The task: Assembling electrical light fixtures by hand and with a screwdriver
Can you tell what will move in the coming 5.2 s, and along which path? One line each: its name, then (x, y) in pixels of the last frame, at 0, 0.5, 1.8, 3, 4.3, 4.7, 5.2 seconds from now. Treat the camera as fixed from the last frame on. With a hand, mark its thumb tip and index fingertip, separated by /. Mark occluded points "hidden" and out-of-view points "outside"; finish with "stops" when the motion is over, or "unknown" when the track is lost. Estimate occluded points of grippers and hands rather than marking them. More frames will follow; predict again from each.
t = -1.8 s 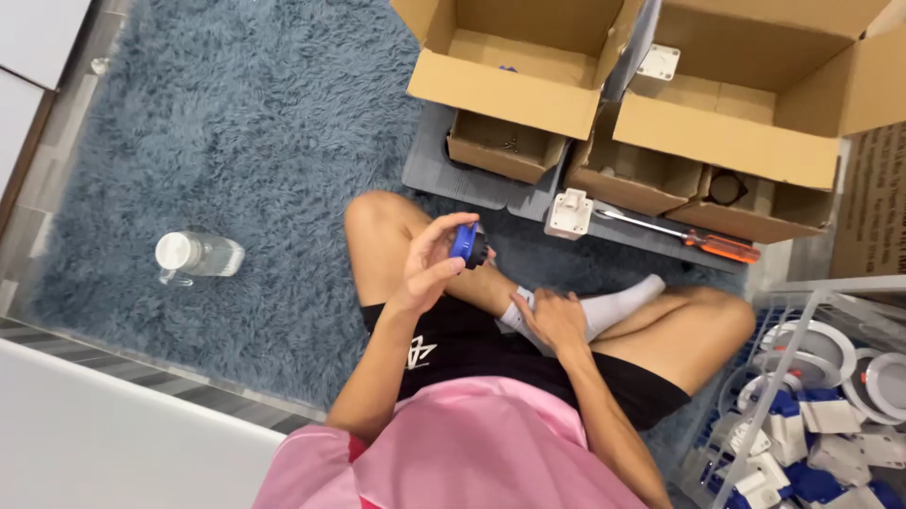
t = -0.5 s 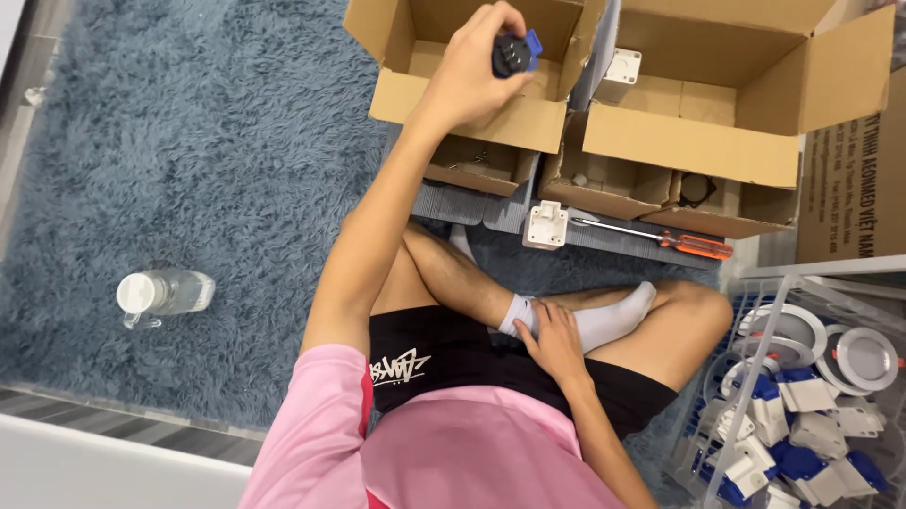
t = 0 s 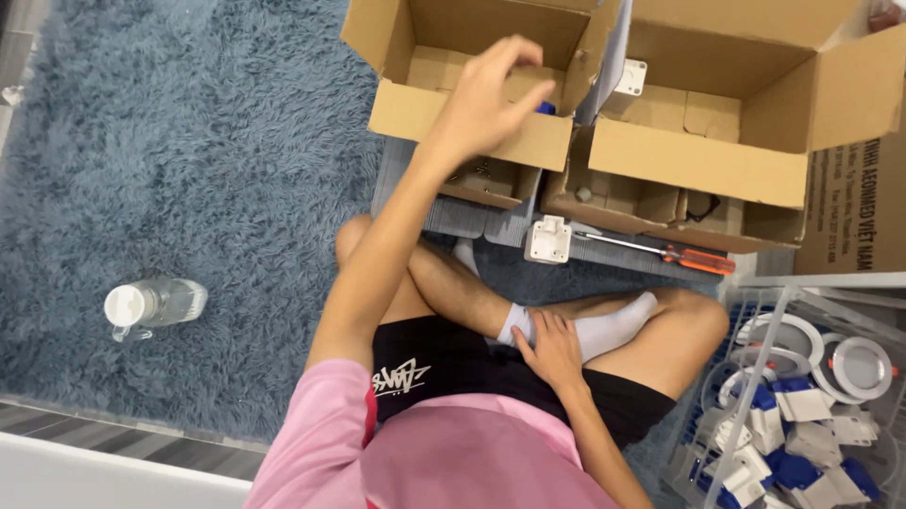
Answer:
white plastic socket housing: (549, 240) (549, 240) (542, 253) (544, 269) (542, 275) (542, 282) (550, 277)
left hand: (549, 85)/(544, 65) (562, 266)/(548, 227) (513, 245)/(551, 215) (548, 311)/(540, 239) (544, 305)/(546, 256) (528, 284)/(541, 245) (548, 308)/(548, 255)
right hand: (515, 329)/(529, 312) (564, 296)/(564, 285) (569, 265)/(580, 244) (554, 293)/(573, 245) (561, 296)/(567, 248) (549, 309)/(566, 261) (561, 288)/(570, 245)

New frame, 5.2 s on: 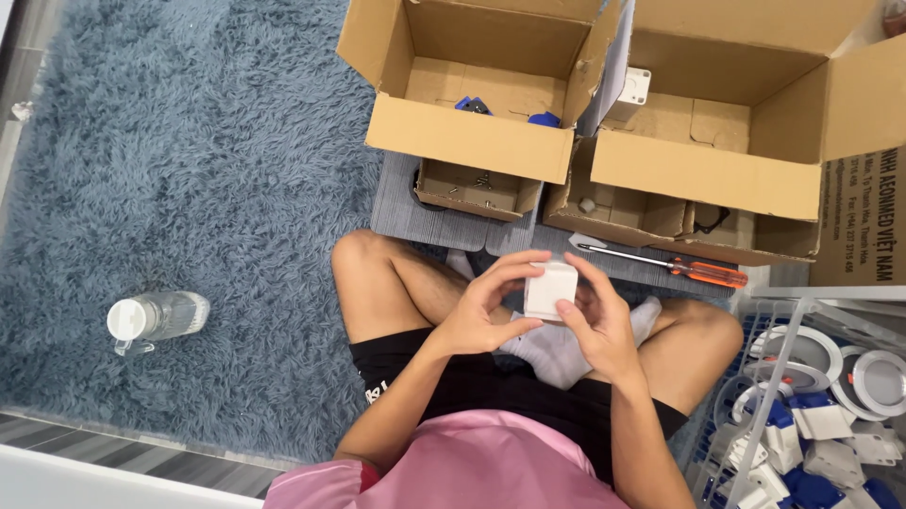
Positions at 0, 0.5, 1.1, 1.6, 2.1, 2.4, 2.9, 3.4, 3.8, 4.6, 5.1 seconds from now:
white plastic socket housing: (549, 291) (541, 290) (530, 280) (529, 280) (528, 290) (533, 288) (704, 105) (637, 111) (626, 115) stops
left hand: (546, 324)/(546, 269) (528, 297)/(535, 253) (542, 314)/(517, 244) (540, 317)/(522, 250) (520, 307)/(518, 250) (512, 291)/(528, 254) (535, 284)/(529, 253) (527, 286)/(523, 259) (526, 284)/(523, 259) stops
right hand: (561, 302)/(570, 257) (541, 318)/(570, 263) (641, 372)/(679, 295) (749, 451)/(778, 404) unknown

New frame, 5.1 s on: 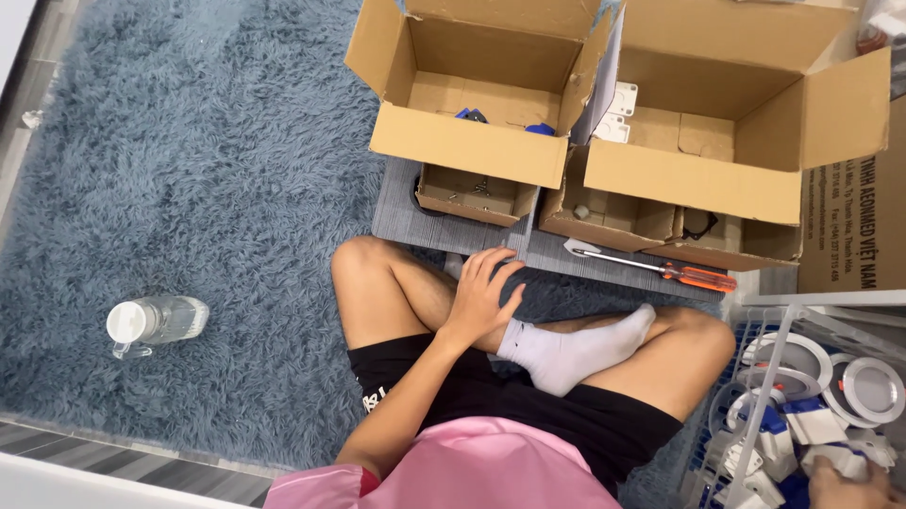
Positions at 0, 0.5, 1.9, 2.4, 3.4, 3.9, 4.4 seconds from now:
white socket with blue lid: (834, 462) (669, 316) (536, 256) (544, 271) (551, 264) (548, 257) (546, 265)
left hand: (521, 284)/(521, 264) (539, 285)/(541, 269) (560, 260)/(543, 253) (542, 265)/(561, 262) (561, 266)/(561, 250) (556, 263)/(557, 246) (552, 263)/(560, 247)
right hand: (825, 453)/(871, 461) (663, 331)/(701, 316) (532, 278)/(551, 245) stops

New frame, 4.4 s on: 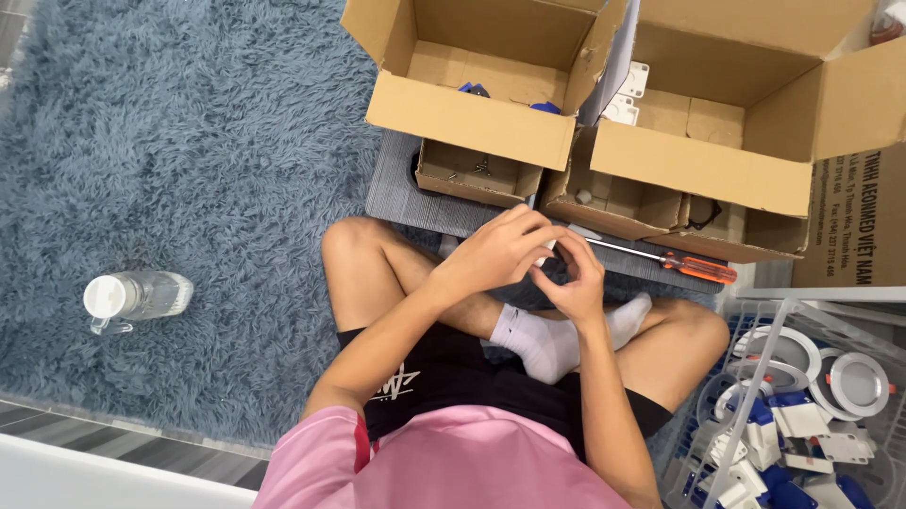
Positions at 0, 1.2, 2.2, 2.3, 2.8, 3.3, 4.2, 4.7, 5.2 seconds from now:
white socket with blue lid: (546, 252) (547, 245) (544, 258) (544, 257) (542, 257) (541, 257) (544, 251) (524, 241) (518, 240)
orange-handled screwdriver: (658, 257) (658, 257) (658, 257) (658, 257) (658, 257) (658, 257) (658, 257) (660, 263) (660, 281)
left hand: (553, 250)/(562, 234) (557, 252)/(554, 237) (548, 254)/(556, 248) (553, 252)/(553, 246) (576, 225)/(588, 215) (611, 203)/(615, 194) (543, 255)/(547, 251) (510, 274)/(532, 228) (521, 271)/(516, 230)
right hand: (529, 265)/(555, 234) (529, 265)/(554, 234) (529, 267)/(553, 236) (528, 267)/(553, 235) (528, 267)/(552, 236) (527, 266)/(552, 238) (573, 282)/(592, 256) (671, 285)/(687, 266) (690, 300)/(694, 294)

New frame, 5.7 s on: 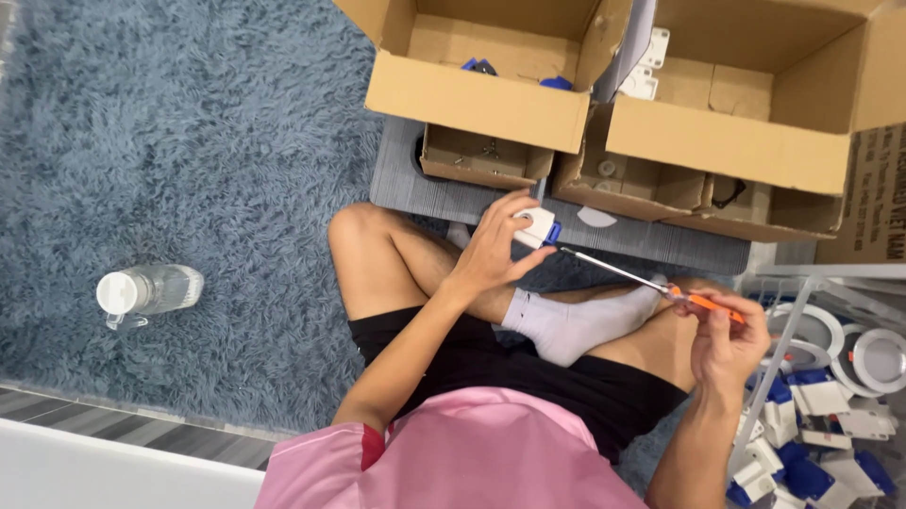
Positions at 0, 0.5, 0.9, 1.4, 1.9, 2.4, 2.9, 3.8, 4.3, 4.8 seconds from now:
orange-handled screwdriver: (657, 286) (640, 280) stops
left hand: (552, 249)/(530, 223) (545, 248)/(527, 225) (545, 246)/(529, 223) (545, 247)/(547, 209) stops
right hand: (718, 309)/(718, 301) (701, 298)/(700, 294) (702, 293)/(703, 289) (680, 298)/(690, 286) (684, 283)/(675, 283) (688, 280)/(673, 276) (678, 289)/(680, 278) (681, 285)/(686, 278) (681, 281)/(680, 275) (681, 277)/(679, 275)

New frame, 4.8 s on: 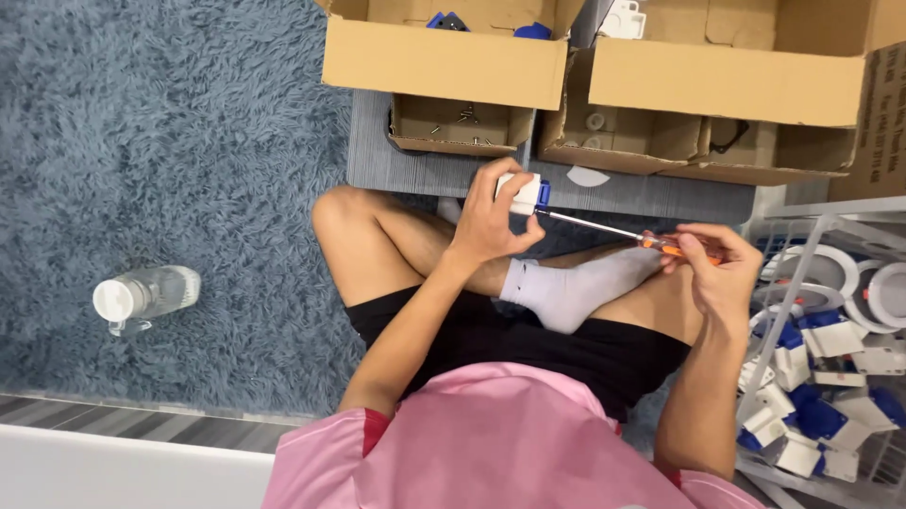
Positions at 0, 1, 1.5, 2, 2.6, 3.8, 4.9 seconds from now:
orange-handled screwdriver: (636, 236) (635, 227) (635, 227) (636, 226) (639, 229) (649, 234) (663, 231)
left hand: (532, 212)/(528, 176) (532, 210)/(530, 172) (532, 210)/(531, 174) (532, 211)/(530, 174) (534, 211)/(530, 173) (543, 208)/(549, 196) (547, 214)/(542, 169)
right hand: (681, 232)/(679, 230) (679, 235)/(677, 224) (677, 235)/(676, 219) (684, 234)/(680, 222) (694, 220)/(679, 223) (699, 248)/(706, 243) (716, 255)/(720, 243)

